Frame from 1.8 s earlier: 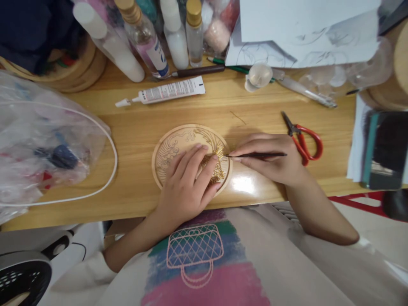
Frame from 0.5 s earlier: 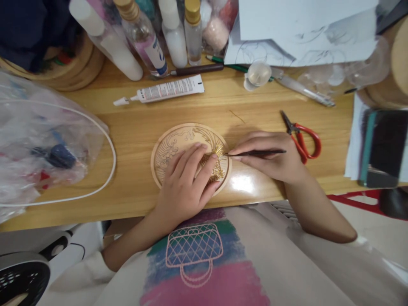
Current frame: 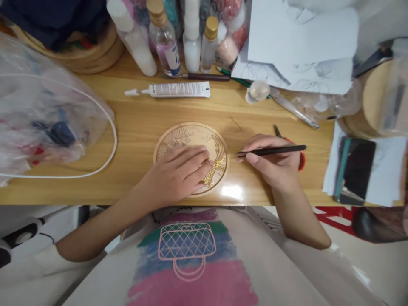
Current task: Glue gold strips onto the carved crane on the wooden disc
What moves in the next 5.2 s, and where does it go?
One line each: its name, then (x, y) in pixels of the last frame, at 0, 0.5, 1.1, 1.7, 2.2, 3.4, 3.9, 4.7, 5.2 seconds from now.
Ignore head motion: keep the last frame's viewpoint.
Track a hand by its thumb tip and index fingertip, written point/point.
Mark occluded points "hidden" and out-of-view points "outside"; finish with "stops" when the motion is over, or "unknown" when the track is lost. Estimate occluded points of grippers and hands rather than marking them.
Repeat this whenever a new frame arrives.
black tweezers: (272, 150) (253, 154) (241, 160) (240, 159) (240, 160) (244, 158) (244, 157) (249, 151) (250, 151)
right hand: (243, 157)/(242, 154) (228, 158)/(224, 155) (222, 164)/(218, 163) (223, 164)/(217, 164) (222, 164)/(217, 165) (224, 162)/(222, 163) (224, 162)/(221, 163) (227, 156)/(227, 158) (227, 156)/(227, 157)

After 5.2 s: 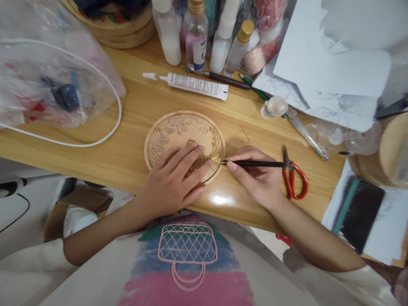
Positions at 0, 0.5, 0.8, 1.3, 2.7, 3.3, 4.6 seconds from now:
black tweezers: (253, 163) (253, 163) (253, 163) (253, 163) (253, 163) (241, 166) (247, 164)
right hand: (228, 163)/(227, 164) (228, 162)/(228, 164) (228, 163)/(228, 163) (228, 163)/(227, 164) (228, 163)/(227, 164) (220, 167)/(216, 164) (223, 162)/(219, 163)

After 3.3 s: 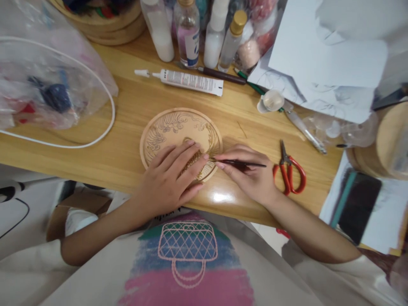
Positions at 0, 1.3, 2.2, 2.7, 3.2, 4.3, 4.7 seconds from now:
black tweezers: (238, 162) (244, 160) (242, 162) (239, 161) (239, 161) (251, 157) (239, 161)
right hand: (217, 164)/(213, 161) (220, 159)/(216, 160) (220, 162)/(217, 161) (217, 163)/(213, 162) (218, 162)/(214, 162) (227, 155)/(223, 156) (219, 162)/(215, 161)

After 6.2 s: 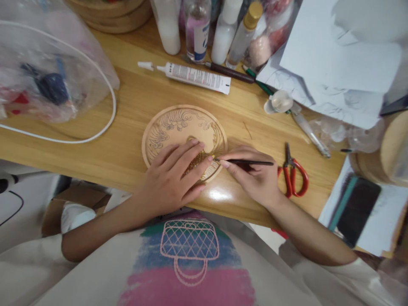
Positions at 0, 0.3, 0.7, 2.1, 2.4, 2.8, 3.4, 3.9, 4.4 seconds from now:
black tweezers: (245, 162) (245, 162) (245, 162) (245, 162) (250, 160) (245, 161) (243, 161) (248, 161) (254, 160)
right hand: (221, 163)/(218, 162) (221, 163)/(218, 161) (222, 162)/(218, 161) (222, 162)/(218, 162) (224, 161)/(221, 159) (223, 162)/(219, 161) (222, 161)/(218, 162) (224, 161)/(221, 160) (229, 159)/(226, 158)

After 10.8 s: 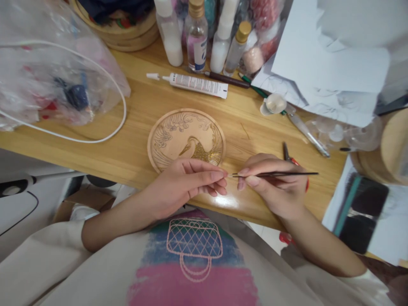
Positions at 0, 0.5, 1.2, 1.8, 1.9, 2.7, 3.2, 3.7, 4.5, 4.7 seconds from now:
black tweezers: (275, 173) (272, 177) (272, 164) (269, 149) (269, 148) stops
left hand: (229, 176)/(225, 179) (230, 177)/(227, 182) (214, 176)/(218, 176) (209, 187)/(213, 159) (209, 186)/(213, 158) (208, 185)/(212, 157) (208, 184)/(213, 161) (207, 185)/(214, 161) (206, 183)/(215, 162) (206, 182)/(213, 161)
right hand: (242, 179)/(240, 175) (239, 182)/(234, 178) (252, 173)/(249, 171) (252, 154)/(251, 155) (252, 153)/(250, 154) (252, 151)/(249, 152) stops

